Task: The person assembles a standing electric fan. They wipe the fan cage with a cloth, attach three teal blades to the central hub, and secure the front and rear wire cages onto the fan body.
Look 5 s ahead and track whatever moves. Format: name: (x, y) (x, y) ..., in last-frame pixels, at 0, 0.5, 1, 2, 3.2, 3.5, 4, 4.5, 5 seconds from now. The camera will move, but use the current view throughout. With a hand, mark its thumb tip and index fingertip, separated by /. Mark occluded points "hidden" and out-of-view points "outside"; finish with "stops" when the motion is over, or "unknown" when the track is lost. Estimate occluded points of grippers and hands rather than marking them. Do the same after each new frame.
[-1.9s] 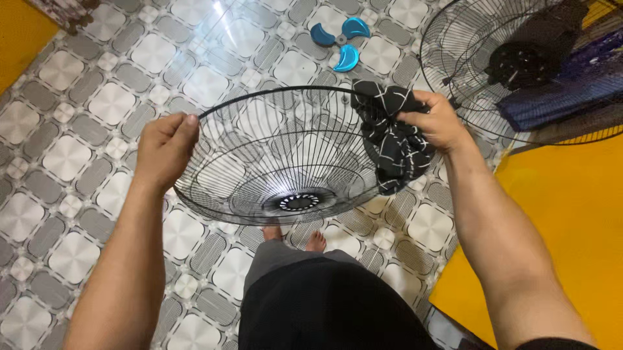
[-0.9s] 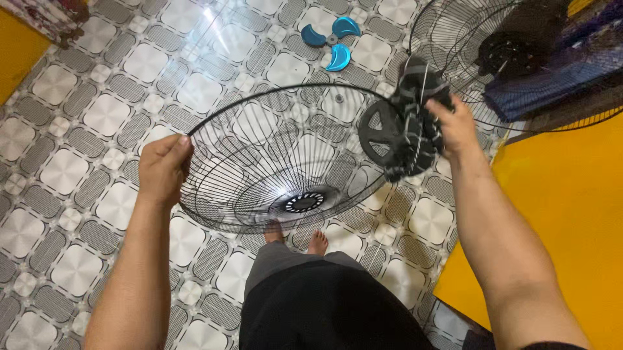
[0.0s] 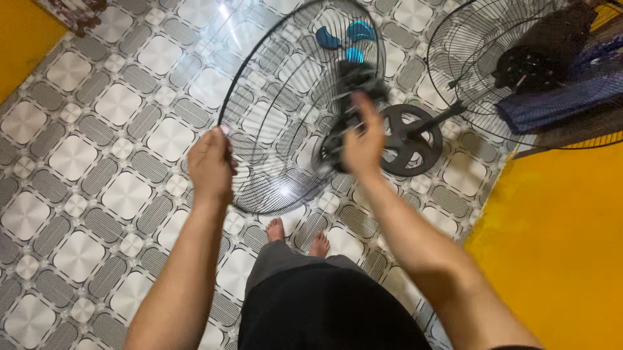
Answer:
round black wire front fan cage: (297, 115) (293, 116) (274, 107) (256, 86) (220, 142) (270, 183) (277, 164) (277, 124) (316, 118)
black cloth with white grid pattern: (349, 112) (353, 114) (341, 166) (310, 165) (375, 109) (343, 96) (364, 74) (424, 77) (389, 54)
left hand: (217, 129)/(230, 148) (251, 133)/(260, 149) (184, 147)/(204, 156) (183, 172)/(207, 171) (61, 200)/(97, 227) (147, 169)/(157, 195) (148, 163)/(158, 181) (100, 129)/(122, 123) (339, 36)/(290, 42)
right hand: (350, 133)/(355, 97) (358, 112)/(368, 82) (334, 177)/(332, 158) (312, 193)/(304, 181) (375, 92)/(371, 88) (329, 94)/(317, 80) (366, 75)/(359, 60) (436, 69)/(430, 48) (382, 38)/(376, 7)

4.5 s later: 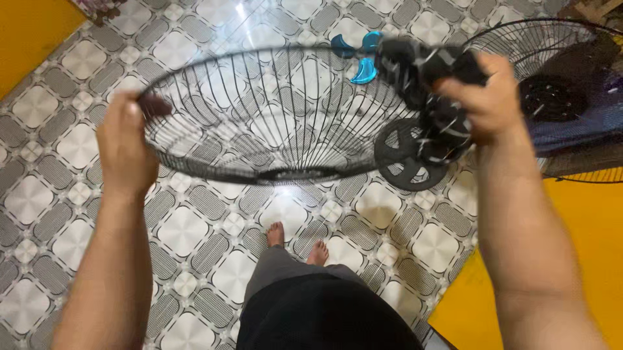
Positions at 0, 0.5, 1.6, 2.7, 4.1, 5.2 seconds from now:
round black wire front fan cage: (290, 122) (320, 118) (316, 151) (334, 154) (306, 127) (314, 143)
black cloth with white grid pattern: (433, 92) (399, 66) (367, 121) (380, 126) (531, 54) (346, 139)
left hand: (130, 107)/(150, 105) (354, 44)/(310, 45) (335, 116)/(298, 121) (337, 132)/(312, 137) (211, 166)/(228, 185) (237, 178)/(254, 192)
right hand: (446, 86)/(442, 66) (395, 50)/(391, 22) (366, 116)/(362, 90) (369, 127)/(369, 101) (419, 101)/(428, 82) (344, 162)/(339, 141)

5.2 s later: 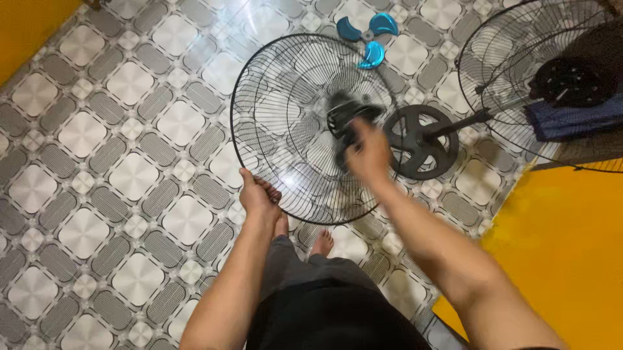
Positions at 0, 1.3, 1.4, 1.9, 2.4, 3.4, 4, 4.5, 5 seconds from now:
round black wire front fan cage: (313, 128) (333, 95) (312, 102) (306, 95) (297, 74) (327, 56) stops
black cloth with white grid pattern: (350, 124) (369, 206) (359, 217) (339, 204) (335, 183) (311, 217) (322, 264) stops
left hand: (238, 170)/(257, 184) (300, 187)/(289, 176) (302, 199)/(297, 189) (286, 181)/(271, 165) (285, 171)/(279, 170) (278, 171)/(272, 177) (298, 201)/(277, 192) (342, 136)/(331, 109) (354, 124)/(346, 97)
right hand: (350, 148)/(344, 127) (390, 161)/(368, 184) (373, 174)/(356, 195) (346, 182)/(342, 188) (336, 162)/(336, 166) (327, 201)/(330, 202) (368, 212)/(377, 215) (377, 137)/(390, 126) (380, 140)/(392, 130)

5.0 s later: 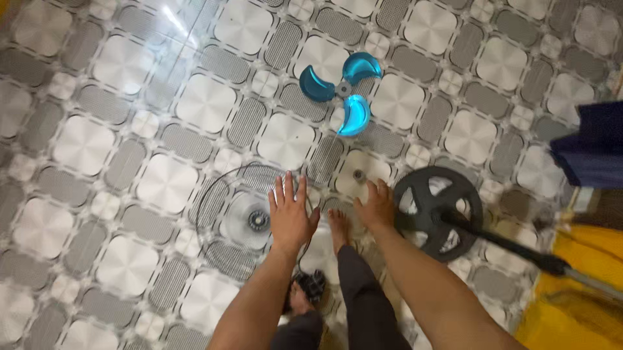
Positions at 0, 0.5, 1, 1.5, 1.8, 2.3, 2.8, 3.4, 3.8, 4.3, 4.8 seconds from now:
teal three-blade fan propeller: (344, 89) (344, 89) (349, 90) (351, 98) (323, 162) outside outside hidden hidden hidden hidden
left hand: (318, 212)/(301, 177) (317, 208)/(304, 171) (313, 206)/(303, 169) (309, 202)/(280, 179) (312, 209)/(283, 195) (272, 291)/(273, 290) outside outside outside outside outside
right hand: (356, 200)/(370, 181) (358, 181)/(379, 166) (366, 161)/(377, 162) (368, 166)/(367, 160) (357, 221)/(353, 211) outside/(347, 347) outside outside outside outside outside

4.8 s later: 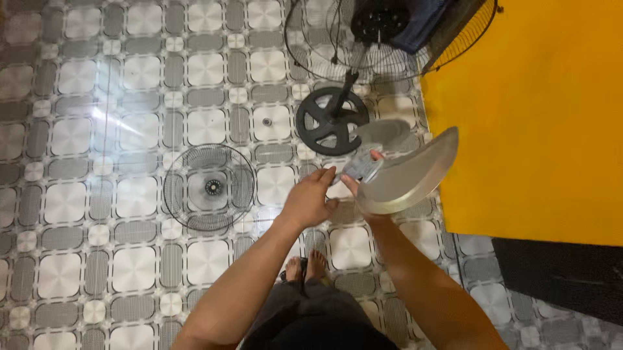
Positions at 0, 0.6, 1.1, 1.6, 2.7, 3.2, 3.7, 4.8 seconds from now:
teal three-blade fan propeller: (365, 167) (368, 148) (349, 136) (343, 134) (341, 135) (341, 135) (352, 118) (381, 92)
left hand: (334, 203)/(332, 167) (320, 156)/(330, 144) (335, 143)/(339, 123) (326, 140)/(335, 124) (328, 142)/(334, 126) (329, 142)/(336, 126) (340, 124)/(345, 109) unknown
right hand: (343, 178)/(369, 153) (348, 151)/(382, 131) (348, 143)/(366, 125) (374, 67)/(374, 71) (361, 55)/(359, 60) (359, 54)/(358, 60) (384, 138)/(394, 132) (363, 100)/(386, 87)

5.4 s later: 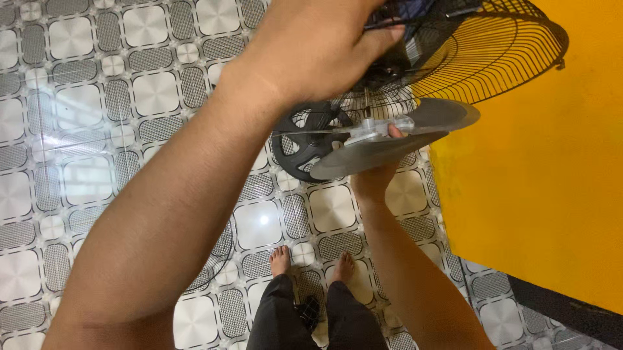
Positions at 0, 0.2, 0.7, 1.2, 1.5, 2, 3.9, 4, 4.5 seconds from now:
teal three-blade fan propeller: (372, 133) (371, 135) (382, 144) (386, 148) (389, 140) (383, 121) (353, 97) (350, 98) (346, 90)
black standing fan with rear cage: (391, 63) (396, 65) (394, 51) (387, 56) (379, 59) (382, 48) (358, 22) stops
left hand: (399, 40)/(392, 4) (403, 46)/outside (398, 64)/outside (361, 84)/(398, 4) (353, 85)/(390, 8) (351, 77)/(386, 5) (352, 109)/(353, 109) (350, 106)/(345, 108) (347, 95)/(338, 99)
right hand: (356, 145)/(388, 129) (357, 146)/(388, 131) (371, 156)/(389, 146) (363, 152)/(389, 142) (362, 154)/(391, 145) (352, 139)/(388, 122) outside outside outside

